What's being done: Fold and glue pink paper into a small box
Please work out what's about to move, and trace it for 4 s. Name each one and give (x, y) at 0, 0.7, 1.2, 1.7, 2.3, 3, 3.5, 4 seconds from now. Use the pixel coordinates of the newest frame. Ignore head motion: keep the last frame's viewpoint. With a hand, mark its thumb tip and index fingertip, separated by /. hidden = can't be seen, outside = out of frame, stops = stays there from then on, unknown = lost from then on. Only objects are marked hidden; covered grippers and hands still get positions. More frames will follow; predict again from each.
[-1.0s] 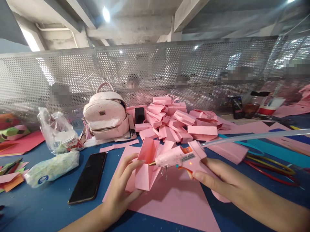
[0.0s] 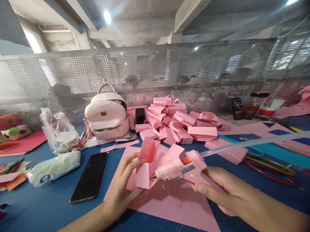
pink hot glue gun: (190, 168) (190, 177) (191, 169) (191, 160) (190, 157) (191, 163) (189, 168) (193, 167)
right hand: (191, 181)/(189, 185) (193, 191)/(182, 174) (192, 183)/(186, 180) (190, 170)/(195, 180) (189, 164)/(190, 173) (193, 178)/(185, 173) (196, 184)/(183, 168) (198, 182)/(196, 180)

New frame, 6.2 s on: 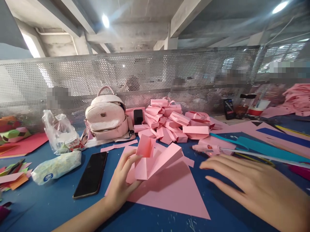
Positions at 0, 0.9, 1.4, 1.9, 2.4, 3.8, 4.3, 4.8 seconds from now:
folded pink paper box: (154, 160) (149, 160) (150, 161) (150, 159) (149, 160) (149, 161) (149, 159) (148, 157)
left hand: (141, 174)/(142, 157) (141, 177)/(144, 158) (144, 184)/(142, 159) (144, 181)/(148, 162) (144, 180)/(150, 164) (145, 182)/(149, 162) (144, 173)/(139, 153) (141, 171)/(139, 156)
right hand: (214, 175)/(204, 171) (155, 160)/(159, 162) (156, 160)/(159, 162) (156, 158)/(159, 161) (155, 159)/(158, 162) (154, 161)/(155, 162) (153, 155)/(155, 158) (153, 157)/(153, 156)

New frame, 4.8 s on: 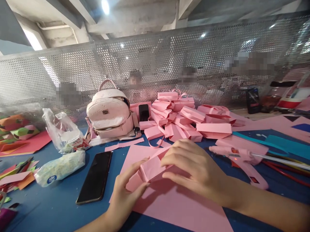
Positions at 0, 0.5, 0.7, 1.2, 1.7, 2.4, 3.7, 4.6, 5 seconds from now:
folded pink paper box: (157, 166) (157, 166) (157, 167) (157, 166) (158, 164) (159, 170) (160, 170) (160, 172) (159, 174)
left hand: (149, 180)/(146, 162) (151, 182)/(149, 164) (152, 184)/(149, 165) (147, 177)/(142, 156) (142, 172)/(140, 162) (143, 171)/(142, 173) (143, 172)/(145, 175) (142, 173)/(144, 176) (145, 174)/(145, 175)
right hand: (164, 169)/(164, 167) (161, 175)/(158, 177) (161, 175)/(160, 177) (162, 167)/(164, 160) (163, 162)/(165, 165) (162, 161)/(165, 167) (162, 161)/(166, 168) (161, 164)/(166, 170) (161, 167)/(166, 173)

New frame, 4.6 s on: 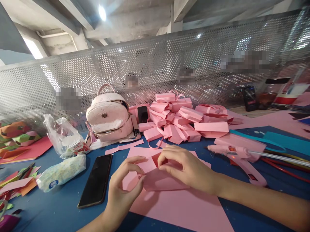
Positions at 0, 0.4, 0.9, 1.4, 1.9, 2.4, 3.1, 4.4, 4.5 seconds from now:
folded pink paper box: (158, 172) (158, 174) (157, 178) (157, 181) (157, 181) (156, 174) (153, 169) (152, 174) (152, 172)
left hand: (141, 174)/(143, 177) (144, 175)/(144, 176) (146, 178)/(147, 179) (147, 180)/(148, 182) (149, 180)/(147, 180) (148, 181)/(139, 155) (146, 185)/(144, 167) (152, 191)/(149, 170) (149, 187)/(147, 168)
right hand: (159, 164)/(164, 170) (159, 167)/(164, 173) (159, 172)/(163, 178) (157, 176)/(161, 181) (157, 176)/(161, 180) (160, 167)/(164, 173) (161, 178)/(159, 176) (158, 181)/(159, 184) (159, 183)/(157, 178)

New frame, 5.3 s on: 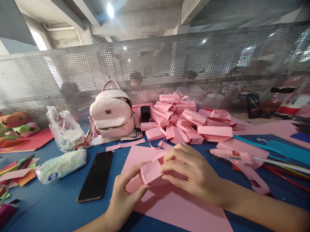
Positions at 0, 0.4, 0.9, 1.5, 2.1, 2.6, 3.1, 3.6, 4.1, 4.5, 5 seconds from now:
folded pink paper box: (155, 169) (155, 171) (155, 171) (156, 172) (155, 173) (156, 173) (157, 176) (152, 171) (147, 173) (146, 173) (152, 173)
left hand: (150, 182)/(148, 165) (152, 185)/(150, 166) (151, 184)/(149, 166) (151, 185)/(150, 167) (152, 186)/(152, 167) (153, 186)/(153, 168) (156, 192)/(155, 171) (148, 180)/(146, 164) (147, 180)/(145, 164) (146, 180)/(145, 164) (147, 178)/(146, 163)
right hand: (164, 172)/(163, 174) (165, 173)/(164, 177) (167, 174)/(166, 176) (165, 176)/(163, 179) (164, 181)/(162, 180) (163, 181)/(162, 181) (166, 183)/(162, 185) (157, 179)/(154, 172) (148, 179)/(153, 179) (148, 177)/(153, 181) (151, 183)/(149, 165)

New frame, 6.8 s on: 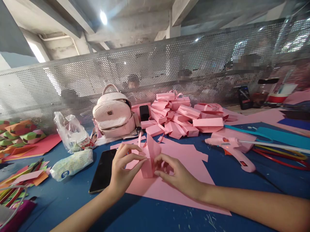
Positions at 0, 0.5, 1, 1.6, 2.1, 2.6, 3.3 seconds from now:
folded pink paper box: (150, 157) (145, 153) (145, 151) (144, 150) (147, 149) (147, 151) (142, 145)
left hand: (144, 157)/(146, 160) (131, 143)/(132, 148) (138, 150)/(131, 140) (138, 149)/(130, 140) (148, 162)/(146, 146) (145, 161)/(151, 161) (134, 147)/(134, 135)
right hand: (155, 171)/(155, 167) (153, 166)/(159, 160) (156, 162)/(157, 148) (155, 163)/(152, 146) (158, 156)/(155, 153) (156, 163)/(153, 157) (159, 157)/(157, 146)

